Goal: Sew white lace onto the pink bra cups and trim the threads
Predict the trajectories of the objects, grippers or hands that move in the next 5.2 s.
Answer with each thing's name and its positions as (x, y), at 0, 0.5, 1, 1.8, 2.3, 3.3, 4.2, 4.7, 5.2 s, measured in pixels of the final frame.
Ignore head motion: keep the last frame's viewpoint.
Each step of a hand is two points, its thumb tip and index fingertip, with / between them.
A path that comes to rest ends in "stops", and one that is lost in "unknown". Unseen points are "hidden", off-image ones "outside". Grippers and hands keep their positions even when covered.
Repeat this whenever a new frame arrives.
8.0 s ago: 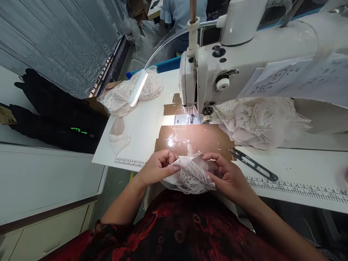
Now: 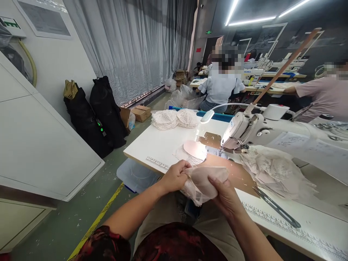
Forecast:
white lace bra cup with pink pad: (191, 152) (185, 150) (161, 142) stops
white lace bra cup with pink pad: (204, 183) (226, 193) (256, 207) (212, 233) (207, 220) (236, 197) (208, 186) (209, 184) (210, 188)
left hand: (185, 175)/(191, 171) (192, 159)/(192, 155) (191, 180)/(194, 160) (211, 223)/(212, 184) (195, 201)/(198, 202) (205, 217)/(196, 222) (216, 174)/(213, 178) (220, 172)/(216, 173) (218, 165)/(211, 170)

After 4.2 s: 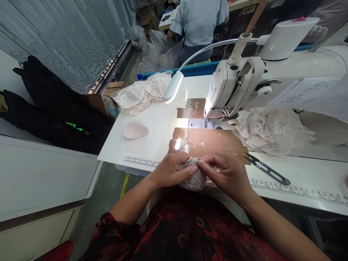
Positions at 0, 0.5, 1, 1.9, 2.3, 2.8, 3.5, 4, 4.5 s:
white lace bra cup with pink pad: (193, 175) (195, 170) (196, 173) (190, 132) (191, 130) (192, 127) (190, 124) (198, 146) (197, 155)
left hand: (197, 168)/(195, 169) (200, 166)/(197, 163) (198, 154)/(193, 159) (207, 139)/(204, 142) (205, 134)/(206, 130) (204, 130)/(206, 127) (200, 126)/(204, 122) (194, 159)/(208, 163) (195, 139)/(202, 137)
right hand: (200, 162)/(202, 168) (201, 156)/(201, 162) (202, 154)/(200, 160) (212, 142)/(207, 143) (215, 139)/(206, 137) (215, 137)/(205, 132) (215, 137)/(205, 131) stops

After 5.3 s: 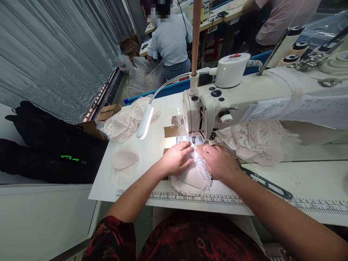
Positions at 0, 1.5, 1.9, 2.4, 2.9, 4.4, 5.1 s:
white lace bra cup with pink pad: (191, 170) (179, 158) (179, 160) (178, 157) (178, 157) (179, 153) (176, 142)
left hand: (194, 160)/(195, 149) (191, 160)/(188, 161) (187, 160)/(187, 162) (188, 168)/(197, 162) (188, 169)/(198, 165) (185, 156)/(194, 148) (186, 150)/(194, 147)
right hand: (207, 156)/(198, 152) (206, 155)/(199, 154) (206, 167)/(196, 167) (215, 171)/(199, 167) (209, 168)/(199, 167) (207, 160)/(200, 161) (206, 154)/(195, 149)

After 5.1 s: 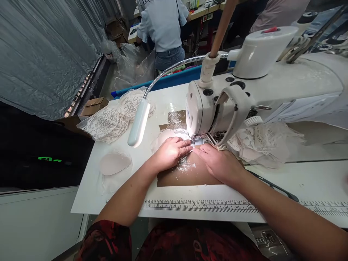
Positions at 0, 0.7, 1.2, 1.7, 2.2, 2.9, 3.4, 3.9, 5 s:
white lace bra cup with pink pad: (173, 143) (173, 140) (177, 157) (180, 158) (180, 162) (180, 158) (179, 157) (180, 156) (177, 143)
left hand: (186, 152)/(193, 148) (183, 147)/(189, 140) (189, 152)/(191, 147) (193, 153)/(193, 147) (192, 156)/(193, 149) (190, 153)/(191, 147) (193, 158)/(194, 150) (192, 157)/(194, 149) (188, 151)/(192, 143)
right hand: (207, 156)/(194, 150) (206, 153)/(193, 147) (205, 155)/(195, 152) (203, 154)/(196, 153) (198, 165)/(200, 168) (197, 165)/(197, 165) (198, 163)/(197, 165) (202, 155)/(195, 152) (201, 154)/(195, 151)

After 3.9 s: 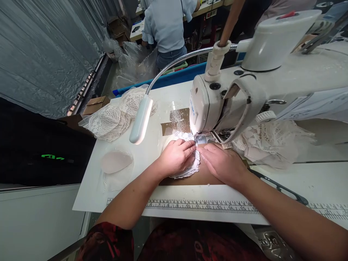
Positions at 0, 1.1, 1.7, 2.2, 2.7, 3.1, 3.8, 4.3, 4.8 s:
white lace bra cup with pink pad: (182, 154) (179, 142) (178, 141) stops
left hand: (195, 156)/(197, 148) (191, 150)/(195, 142) (195, 158)/(195, 149) (195, 155)/(193, 151) (192, 149)/(188, 154) (194, 154)/(196, 149) (195, 154)/(196, 147) (193, 159)/(194, 157) (194, 161)/(196, 158)
right hand: (205, 154)/(198, 151) (204, 153)/(198, 150) (206, 152)/(198, 150) (203, 156)/(196, 155) (203, 154)/(195, 149) (200, 159)/(197, 158) (203, 155)/(196, 150) (201, 162)/(196, 159) (202, 158)/(196, 157)

